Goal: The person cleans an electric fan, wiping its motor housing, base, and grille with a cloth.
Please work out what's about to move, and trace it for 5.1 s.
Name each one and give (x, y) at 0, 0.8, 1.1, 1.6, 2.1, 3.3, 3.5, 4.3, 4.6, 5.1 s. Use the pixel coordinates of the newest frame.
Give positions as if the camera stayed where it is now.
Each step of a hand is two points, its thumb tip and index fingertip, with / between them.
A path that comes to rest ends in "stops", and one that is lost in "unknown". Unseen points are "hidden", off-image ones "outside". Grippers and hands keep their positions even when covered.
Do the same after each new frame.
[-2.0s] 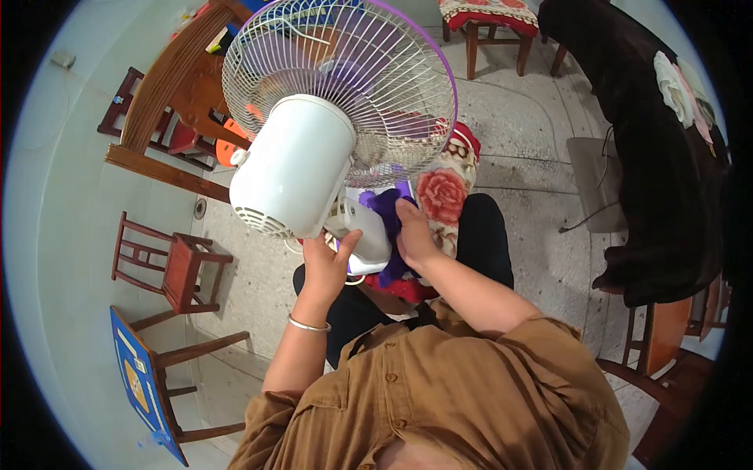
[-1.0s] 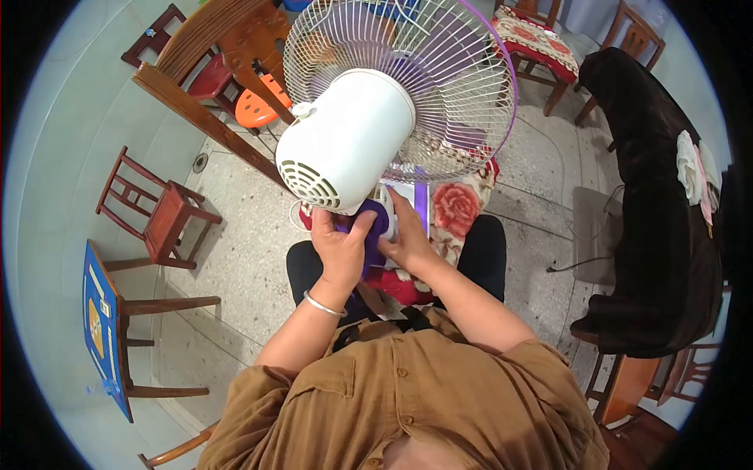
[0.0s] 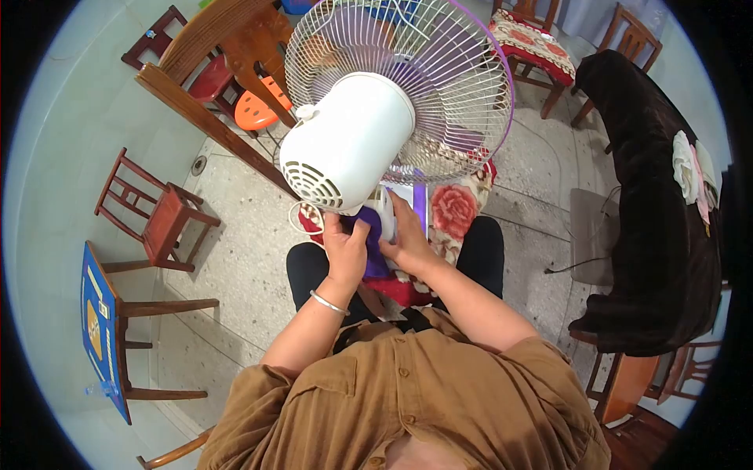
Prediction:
purple cleaning cloth: (369, 240) (355, 239) (354, 240) (351, 239) (354, 248) (356, 201) (347, 210) (345, 265) (363, 268) (345, 262)
left hand: (363, 218)/(352, 194) (368, 226)/(375, 219) (370, 236)/(374, 236) (363, 235)/(360, 211) (373, 264)/(372, 245) (366, 206)/(367, 199) (361, 225)/(359, 230) (367, 285)/(365, 263) (401, 286)/(402, 267) (371, 278)/(365, 262)

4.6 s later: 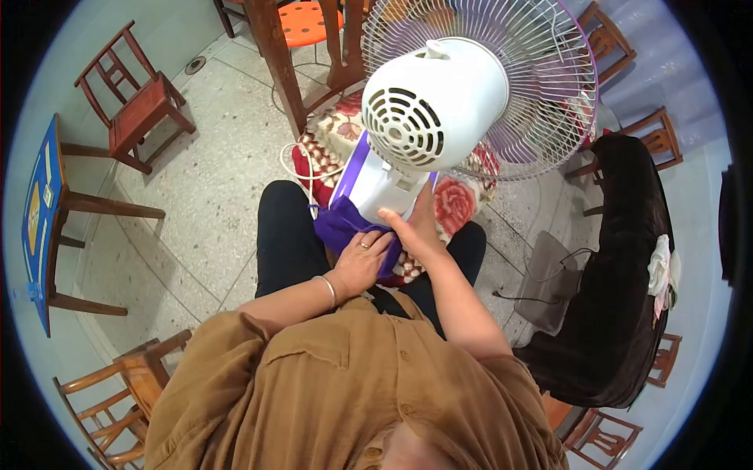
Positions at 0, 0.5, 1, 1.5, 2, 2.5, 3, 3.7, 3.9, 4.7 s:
white and purple electric fan: (438, 115) (438, 116) (438, 116) (434, 111) (419, 109) (422, 99) stops
purple cleaning cloth: (351, 230) (335, 218) (364, 257) (436, 206) (424, 261) (440, 217) (420, 187) (416, 191) (420, 188) (423, 198)
left hand: (383, 262)/(391, 243) (356, 243)/(357, 225) (375, 277)/(380, 275) (391, 215)/(382, 162) (412, 204)/(393, 166) (396, 182)/(391, 155) stops
right hand: (381, 213)/(415, 166) (381, 212)/(412, 164) (371, 298)/(379, 259) (428, 213)/(437, 191) (438, 253)/(435, 245) (405, 233)/(409, 217) (420, 197)/(418, 192) (408, 200)/(407, 202) (421, 204)/(420, 208) (421, 200)/(418, 196)

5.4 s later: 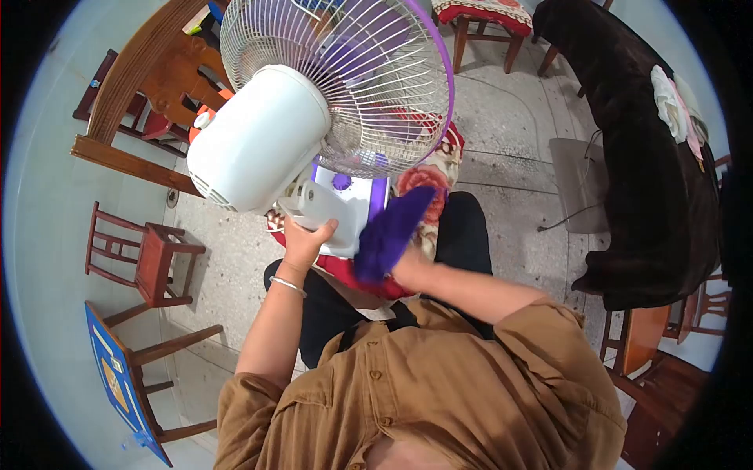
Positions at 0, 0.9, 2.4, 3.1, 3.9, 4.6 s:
purple cleaning cloth: (391, 233) (393, 226) (364, 233) (384, 205) (378, 231) (373, 242)
left hand: (336, 220)/(320, 201) (336, 223)/(316, 199) (335, 226)/(310, 191) (335, 224)/(310, 189) (337, 226)/(311, 188) (356, 215)/(333, 187)
right hand: (376, 249)/(371, 235) (393, 237)/(384, 223) (359, 252)/(353, 229) (375, 212)/(371, 199) (375, 259)/(363, 230) (343, 260)/(341, 218)

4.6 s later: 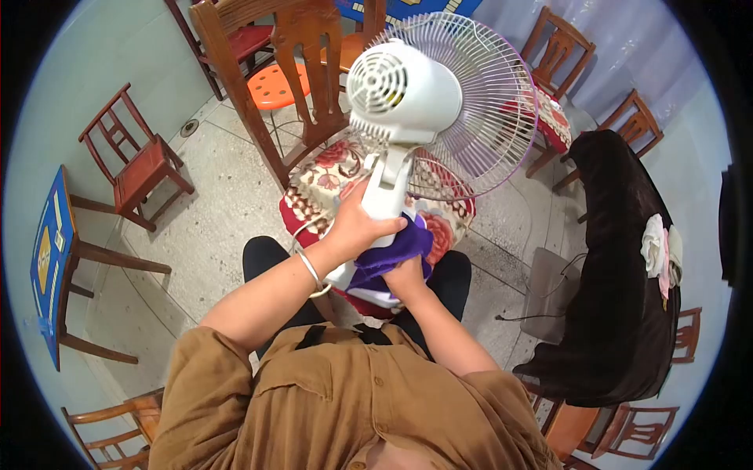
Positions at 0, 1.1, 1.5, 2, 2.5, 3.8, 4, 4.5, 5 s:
white and purple electric fan: (409, 141) (405, 181) (406, 186) (391, 189) (392, 191) (391, 189) (392, 190) (395, 185) (394, 180)
purple cleaning cloth: (397, 250) (445, 223) (467, 276) (423, 272) (423, 274) (369, 259) (364, 263) (397, 224) (397, 226)
left hand: (403, 221)/(391, 192) (411, 196)/(406, 200) (321, 268)/(345, 242) (354, 288)/(354, 250) (346, 284)/(348, 250) stops
right hand: (365, 254)/(380, 220) (460, 209)/(444, 200) (450, 293)/(446, 271) (421, 282)/(407, 269) (421, 286)/(405, 271) (369, 274)/(351, 260) (364, 286)/(348, 272) (398, 238)/(392, 225) (403, 242)/(383, 226)

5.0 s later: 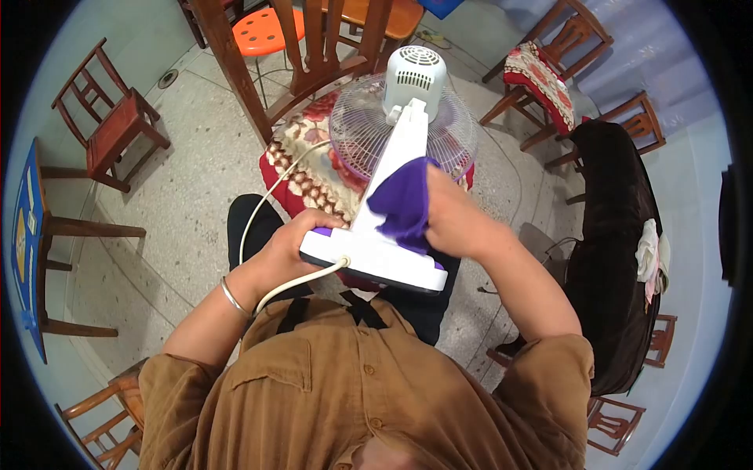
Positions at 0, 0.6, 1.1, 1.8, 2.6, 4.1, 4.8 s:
white and purple electric fan: (402, 146) (406, 138) (409, 137) (408, 141) (410, 148) (417, 142) (421, 141)
purple cleaning cloth: (404, 202) (404, 182) (405, 185) (414, 135) (426, 214) (427, 274) (433, 248)
left hand: (338, 268)/(339, 228) (341, 262)/(339, 227) (339, 263)/(336, 226) (339, 266)/(334, 228) (322, 266)/(328, 223) (401, 188)/(382, 155) (368, 172)/(386, 171)
right hand: (409, 221)/(388, 202) (405, 203)/(387, 167) (409, 204)/(390, 176) (411, 152)/(409, 128) (424, 244)/(410, 222) (398, 292)/(409, 257) (420, 277)/(419, 266)

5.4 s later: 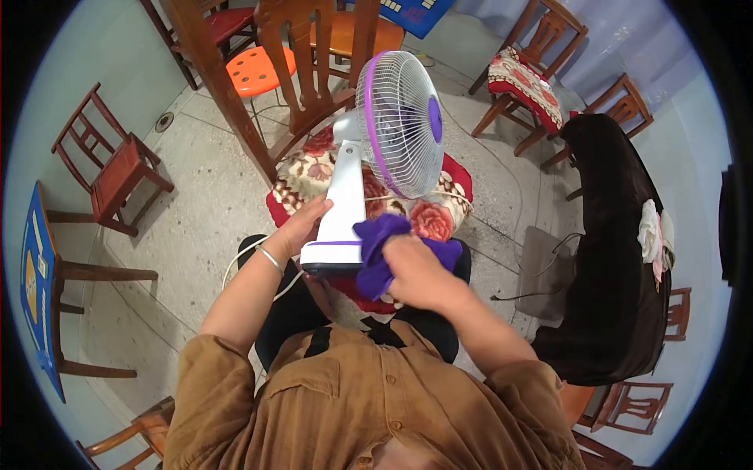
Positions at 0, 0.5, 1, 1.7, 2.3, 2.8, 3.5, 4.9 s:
white and purple electric fan: (369, 164) (364, 160) (378, 165) (396, 169) (409, 165) (394, 158) stops
purple cleaning cloth: (388, 253) (333, 190) (325, 242) (457, 263) (438, 260) (452, 213) (433, 147) (446, 162)
left hand: (332, 200)/(341, 197) (298, 254)/(313, 244) (285, 256)/(279, 220) (327, 245)/(323, 216) (351, 249)/(354, 234) (336, 247)/(340, 231) (367, 129)/(360, 123) (392, 167)/(350, 126)
right hand: (377, 273)/(372, 248) (343, 214)/(334, 188) (331, 266)/(317, 260) (443, 282)/(456, 245) (436, 263)/(435, 244) (452, 212)/(451, 193) (427, 149)/(447, 133) (429, 174)/(438, 159)

